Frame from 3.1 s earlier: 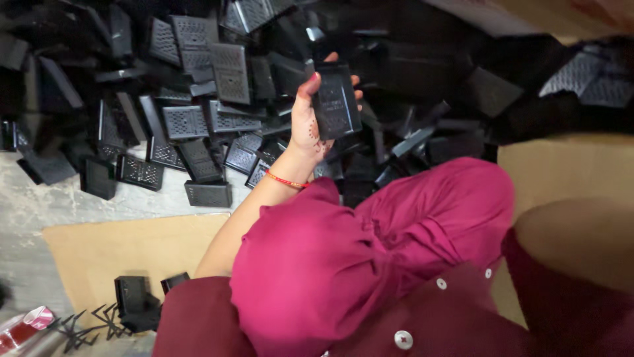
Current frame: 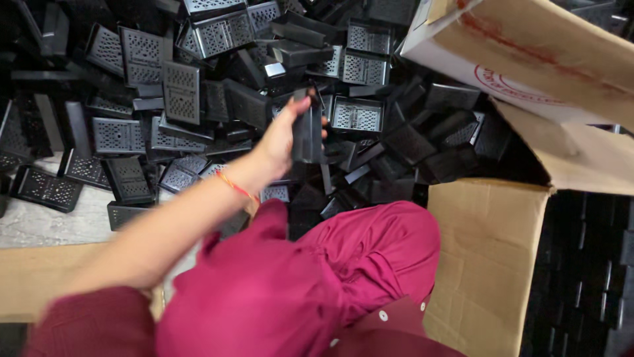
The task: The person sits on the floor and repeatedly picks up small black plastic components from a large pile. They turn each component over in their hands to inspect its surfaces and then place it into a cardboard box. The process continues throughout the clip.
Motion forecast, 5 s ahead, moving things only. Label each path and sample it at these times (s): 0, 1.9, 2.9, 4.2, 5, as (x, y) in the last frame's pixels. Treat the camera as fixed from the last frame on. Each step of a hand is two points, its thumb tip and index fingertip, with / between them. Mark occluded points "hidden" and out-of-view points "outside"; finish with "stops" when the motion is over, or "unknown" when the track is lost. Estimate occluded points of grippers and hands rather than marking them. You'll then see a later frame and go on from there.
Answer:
black plastic case half: (307, 127) (242, 48) (368, 122) (384, 149) (373, 152)
perforated black plastic case half: hidden (298, 40) (387, 117) (409, 158) (384, 153)
left hand: (304, 98)/(316, 101) (211, 24)/(221, 0) (366, 122)/(364, 72) (390, 172)/(388, 107) (377, 163)/(373, 115)

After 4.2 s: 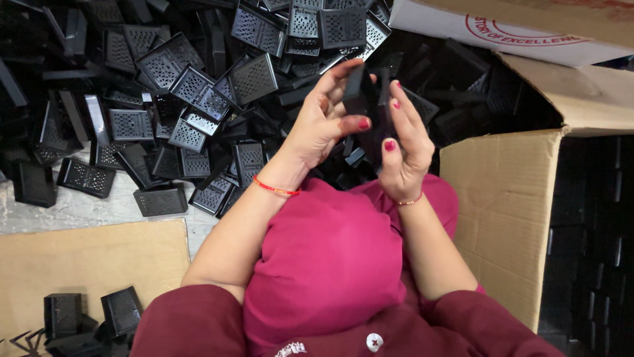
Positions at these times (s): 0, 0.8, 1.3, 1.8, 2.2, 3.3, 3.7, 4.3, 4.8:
black plastic case half: (361, 107) (351, 112) (347, 123) hidden hidden hidden hidden hidden hidden
perforated black plastic case half: (382, 111) (363, 112) (351, 119) hidden hidden hidden hidden hidden hidden
black plastic case half: hidden hidden hidden hidden hidden (291, 103) (275, 103) (315, 89) (317, 97)
perforated black plastic case half: hidden hidden hidden hidden hidden hidden (315, 38) (325, 92) (328, 97)
left hand: (367, 129)/(361, 64) (356, 123)/(351, 76) (307, 86)/(320, 85) (262, 76)/(263, 68) (272, 90)/(266, 76) (300, 132)/(297, 122) (280, 112)/(273, 104) (327, 112)/(305, 67) (329, 127)/(321, 70)
right hand: (388, 137)/(390, 98) (369, 150)/(369, 110) (383, 141)/(387, 116) (514, 15)/(515, 15) (312, 118)/(317, 91) unknown

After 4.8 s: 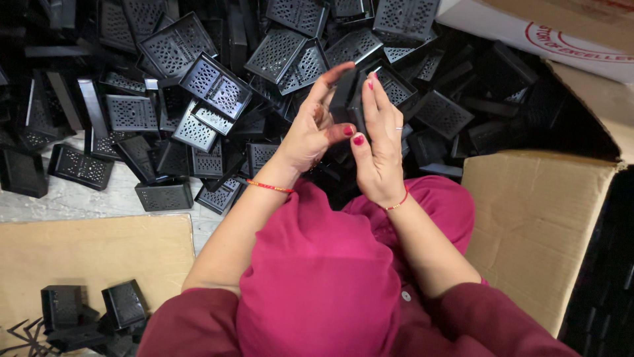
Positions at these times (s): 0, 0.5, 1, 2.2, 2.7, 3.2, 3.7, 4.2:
black plastic case half: hidden hidden hidden hidden hidden hidden (266, 60) (346, 98)
perforated black plastic case half: (392, 87) (392, 87) (392, 87) (392, 87) (392, 87) (333, 102) (357, 85) (386, 97)
left hand: (355, 135)/(350, 65) (357, 140)/(350, 75) (346, 134)/(337, 84) (254, 81)/(282, 84) (241, 70)/(251, 74) (305, 64)/(281, 21) (276, 70)/(256, 35) (359, 88)/(336, 44)
right hand: (356, 134)/(370, 84) (362, 135)/(369, 88) (350, 135)/(352, 94) (572, 68)/(616, 39) (414, 60)/(416, 47) (367, 95)/(354, 67) (389, 83)/(394, 75) (379, 114)/(386, 89)

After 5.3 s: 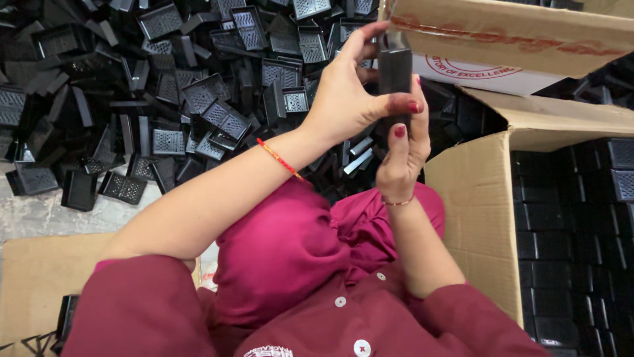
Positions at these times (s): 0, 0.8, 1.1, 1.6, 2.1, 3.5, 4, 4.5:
black plastic case half: (391, 84) (355, 81) (367, 85) (458, 45) hidden hidden hidden hidden
perforated black plastic case half: (406, 84) (365, 78) (375, 80) (465, 42) hidden hidden hidden hidden
black plastic case half: hidden hidden hidden hidden hidden (263, 90) (279, 101) (291, 87)
left hand: (419, 107)/(387, 25) (375, 85)/(342, 40) (353, 55)/(342, 53) (322, 32)/(326, 33) (241, 38)/(232, 27) (243, 62)/(260, 60) (256, 73)/(287, 80) (281, 75)/(282, 60)
right hand: (400, 126)/(415, 87) (353, 116)/(373, 80) (374, 106)/(385, 86) (455, 57)/(479, 41) (403, 55)/(407, 41) unknown

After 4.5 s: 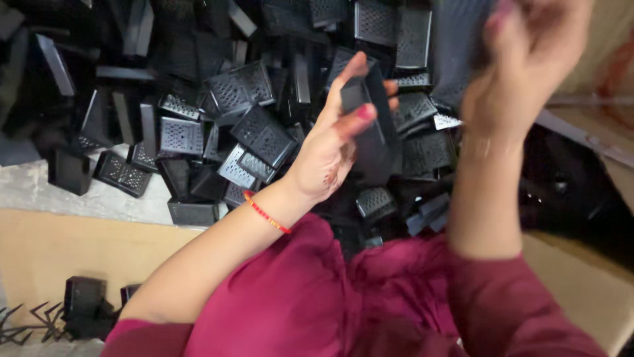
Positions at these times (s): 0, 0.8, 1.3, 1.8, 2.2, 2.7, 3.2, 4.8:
black plastic case half: (371, 121) (586, 306) (591, 323) (610, 336) (588, 322) (591, 333) (583, 339) hidden
perforated black plastic case half: (461, 45) outside outside outside (623, 336) outside (610, 350) hidden
left hand: (365, 112)/(366, 59) outside outside outside outside outside outside (404, 37)/(405, 70)
right hand: (484, 51)/(512, 32) (551, 328)/(633, 273) outside outside outside/(626, 310) outside outside (405, 114)/(414, 104)

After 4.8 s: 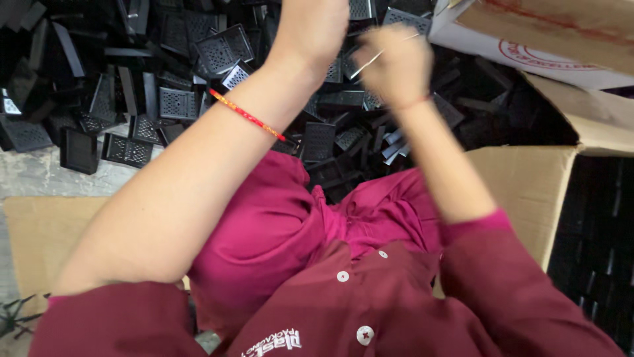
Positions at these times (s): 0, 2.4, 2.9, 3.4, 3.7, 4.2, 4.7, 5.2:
black plastic case half: hidden outside outside outside outside (484, 30) (480, 56) (455, 60)
perforated black plastic case half: hidden hidden hidden hidden hidden (521, 31) (501, 53) (473, 60)
left hand: outside outside outside outside outside (504, 13)/outside (477, 78)/outside (452, 87)/outside

